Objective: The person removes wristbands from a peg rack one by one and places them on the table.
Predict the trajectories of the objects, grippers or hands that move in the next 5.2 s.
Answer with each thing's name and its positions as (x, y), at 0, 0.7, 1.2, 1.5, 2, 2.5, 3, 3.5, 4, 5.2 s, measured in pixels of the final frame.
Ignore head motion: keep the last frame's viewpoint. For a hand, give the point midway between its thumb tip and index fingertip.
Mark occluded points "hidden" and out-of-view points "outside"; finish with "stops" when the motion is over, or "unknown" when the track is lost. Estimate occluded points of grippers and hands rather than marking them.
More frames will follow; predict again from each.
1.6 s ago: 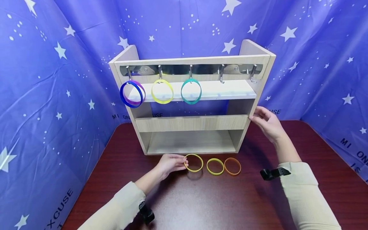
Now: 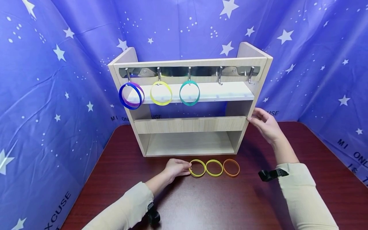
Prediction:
left hand: (194, 167) (192, 166) (189, 161) (188, 154) (189, 140) (191, 124) (191, 113) (191, 109) (193, 107) (192, 99)

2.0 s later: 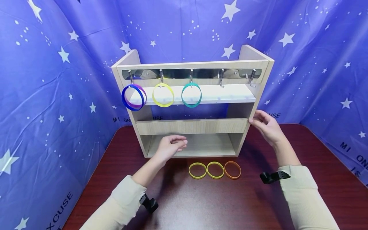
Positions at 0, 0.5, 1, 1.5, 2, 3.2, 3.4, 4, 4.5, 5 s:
teal wristband: (191, 95) (191, 95) (191, 95) (191, 95) (192, 95) (194, 93) (194, 92) (196, 99) (198, 115) (195, 124)
left hand: (190, 141) (193, 126) (193, 115) (193, 110) (194, 109) (194, 101) (193, 100) (192, 101) (191, 113) (190, 123)

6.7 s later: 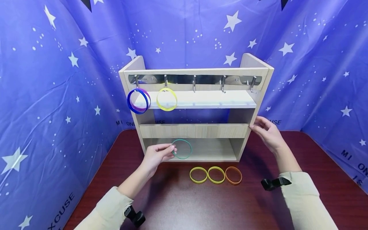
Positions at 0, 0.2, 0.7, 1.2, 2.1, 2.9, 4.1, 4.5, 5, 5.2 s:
teal wristband: (182, 149) (181, 151) (179, 156) (179, 161) (181, 169) (181, 172) stops
left hand: (178, 147) (178, 149) (177, 156) (177, 160) (178, 169) (178, 173) (176, 172) (173, 169) (171, 156) (170, 149)

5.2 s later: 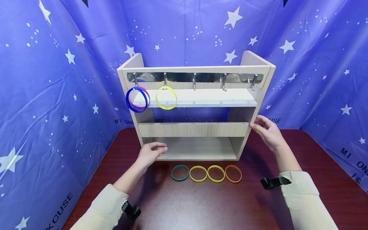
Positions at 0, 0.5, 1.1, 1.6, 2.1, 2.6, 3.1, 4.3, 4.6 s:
left hand: (170, 148) (169, 137) (169, 121) (171, 112) (170, 109) (170, 107) (166, 107) (163, 102) (163, 105)

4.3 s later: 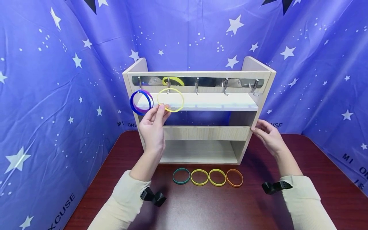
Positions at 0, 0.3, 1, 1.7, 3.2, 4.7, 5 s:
yellow wristband: (170, 100) (172, 106) (177, 125) (173, 133) (173, 156) (165, 171) (164, 173)
left hand: (166, 104) (166, 107) (171, 123) (168, 132) (170, 155) (161, 170) (161, 173)

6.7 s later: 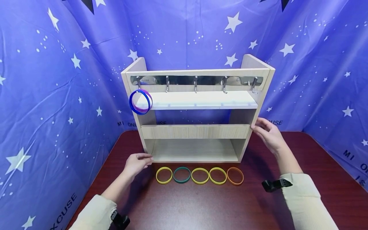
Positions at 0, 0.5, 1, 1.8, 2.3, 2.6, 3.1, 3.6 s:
left hand: (155, 159) (150, 143) (147, 131) (140, 114) (139, 110) (139, 108) (135, 105) (134, 104)

